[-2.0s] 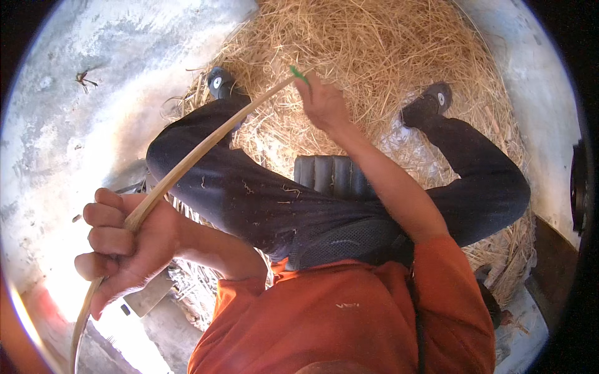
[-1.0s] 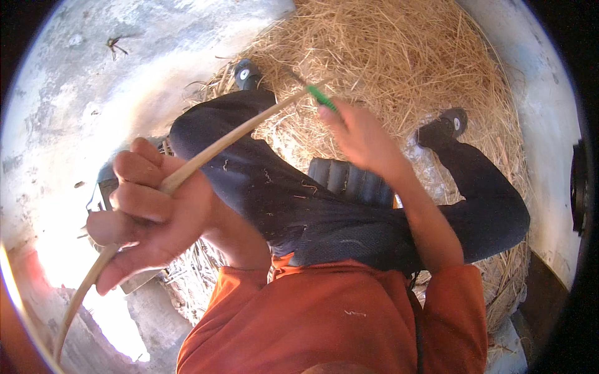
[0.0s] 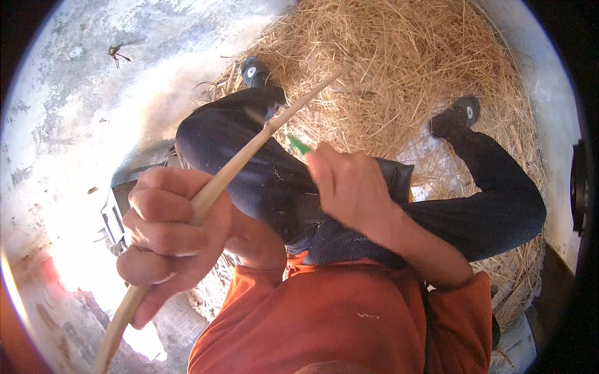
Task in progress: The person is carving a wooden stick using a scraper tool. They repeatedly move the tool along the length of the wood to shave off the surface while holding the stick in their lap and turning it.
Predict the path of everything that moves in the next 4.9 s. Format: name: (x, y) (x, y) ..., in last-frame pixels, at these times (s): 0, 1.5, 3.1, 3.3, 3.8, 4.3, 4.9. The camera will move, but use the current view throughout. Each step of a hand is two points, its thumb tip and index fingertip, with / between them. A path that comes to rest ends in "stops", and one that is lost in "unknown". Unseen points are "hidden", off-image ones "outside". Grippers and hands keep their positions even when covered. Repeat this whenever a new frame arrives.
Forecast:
long wooden stick: (208, 194) (207, 178) (202, 160) (201, 158) (201, 162) (211, 176) (216, 182)
green-handled scraper knife: (294, 142) (315, 103) (311, 102) (307, 101) (347, 85) (280, 136) (279, 156)
left hand: (151, 308)/(179, 258) (135, 308)/(154, 244) (116, 261)/(141, 222) (116, 248)/(143, 215) (115, 273)/(137, 221) (134, 303)/(165, 245) (146, 315)/(178, 253)
right hand: (309, 158)/(327, 163) (328, 120)/(338, 132) (319, 107)/(325, 118) (321, 105)/(332, 120) (354, 90)/(362, 103) (304, 139)/(311, 159) (291, 167)/(319, 171)

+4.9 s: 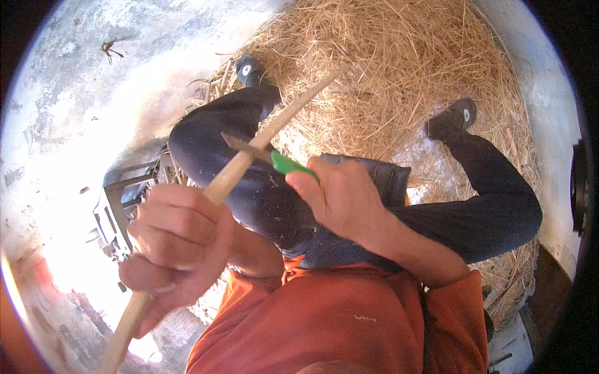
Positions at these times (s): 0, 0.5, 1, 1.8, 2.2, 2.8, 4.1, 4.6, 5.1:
long wooden stick: (215, 193) (218, 194) (215, 192) (211, 173) (205, 171) (189, 168) (218, 183) (133, 294) (130, 249)
green-handled scraper knife: (278, 162) (302, 138) (319, 111) (343, 81) (328, 86) (287, 103) (322, 112) (318, 110) (283, 131)
left hand: (148, 335)/(178, 270) (154, 337)/(182, 274) (143, 326)/(170, 265) (125, 313)/(152, 250) (118, 312)/(145, 249) (107, 300)/(134, 235) (145, 331)/(174, 267) (134, 303)/(179, 257) (120, 216)/(157, 223)
right hand: (291, 174)/(319, 177) (314, 157)/(332, 170) (329, 124)/(345, 143) (348, 87)/(357, 105) (365, 101)/(374, 109) (308, 108)/(323, 136) (336, 122)/(344, 140) (327, 129)/(333, 141) (301, 142)/(315, 154)

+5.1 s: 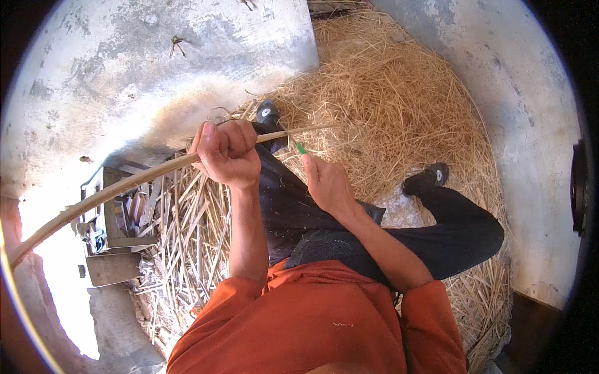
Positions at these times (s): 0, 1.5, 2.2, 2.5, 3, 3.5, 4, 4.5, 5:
long wooden stick: (185, 161) (287, 178) (272, 185) (271, 185) (270, 185) (262, 204) (262, 190) (280, 171) (276, 162)
green-handled scraper knife: (299, 147) (324, 162) (322, 167) (326, 164) (339, 151) (320, 174) (302, 184) (315, 165) (333, 154)
left hand: (203, 129)/(217, 153) (223, 181)/(236, 204) (211, 199)/(223, 215) (209, 196)/(222, 214) (204, 197)/(221, 217) (227, 253)/(241, 178) (162, 271)/(223, 230) (178, 187)/(237, 204) (176, 174)/(232, 192)
right hand: (311, 154)/(316, 171) (336, 171)/(339, 190) (335, 171)/(340, 187) (339, 168)/(341, 181) (347, 159)/(348, 171) (332, 186)/(337, 203) (318, 195)/(325, 207) (324, 175)/(329, 188) (331, 166)/(338, 181)

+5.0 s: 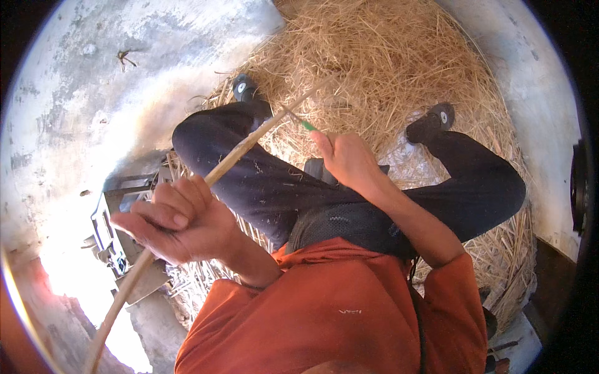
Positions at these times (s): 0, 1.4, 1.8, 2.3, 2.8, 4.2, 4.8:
long wooden stick: (213, 176) (195, 163) (199, 159) (203, 156) (197, 138) (206, 147) (201, 143)
green-handled scraper knife: (307, 125) (269, 126) (316, 103) (286, 106) (322, 99) (277, 129) (285, 112)
left hand: (115, 233)/(172, 231) (100, 213)/(147, 196) (99, 214)/(151, 196) (97, 211)/(150, 198) (95, 183)/(136, 171) (95, 189)/(150, 184) (93, 180)/(148, 177)
right hand: (306, 142)/(321, 154) (286, 135)/(303, 145) (314, 110)/(331, 135) (299, 111)/(316, 134) (326, 102)/(335, 123) (296, 136)/(308, 147) (295, 122)/(309, 146)

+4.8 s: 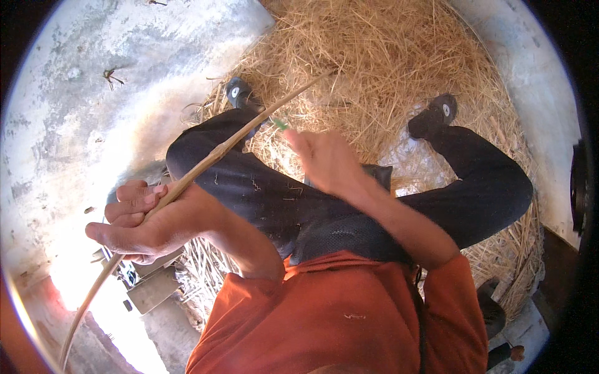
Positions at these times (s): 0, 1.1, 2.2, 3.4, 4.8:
long wooden stick: (185, 181) (186, 174) (175, 174) (188, 176) (191, 171)
green-handled scraper knife: (279, 123) (270, 119) (247, 135) (267, 134) (300, 100)
left hand: (86, 234)/(136, 226) (86, 223)/(134, 221) (79, 225)/(126, 215) (88, 226)/(124, 214) (90, 220)/(136, 224)
right hand: (289, 135)/(307, 157) (287, 126)/(306, 147) (267, 140)/(284, 157) (281, 143)/(298, 161) (302, 109)/(319, 136)

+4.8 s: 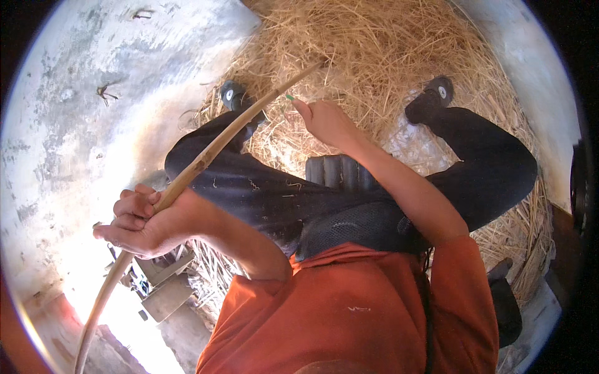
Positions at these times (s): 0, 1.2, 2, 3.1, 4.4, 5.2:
long wooden stick: (184, 179) (182, 190) (188, 180) (172, 197) (197, 147) (158, 170)
green-handled scraper knife: (289, 97) (260, 137) (277, 106) (271, 130) (278, 94) (319, 70)
left hand: (94, 234)/(137, 234) (93, 243)/(143, 234) (94, 240)/(135, 229) (103, 242)/(141, 227) (90, 204)/(127, 210) (83, 218)/(117, 219)
right hand: (292, 106)/(312, 131) (275, 144)/(295, 155) (290, 111)/(314, 137) (281, 136)/(300, 154) (291, 95)/(310, 120) (320, 68)/(332, 77)

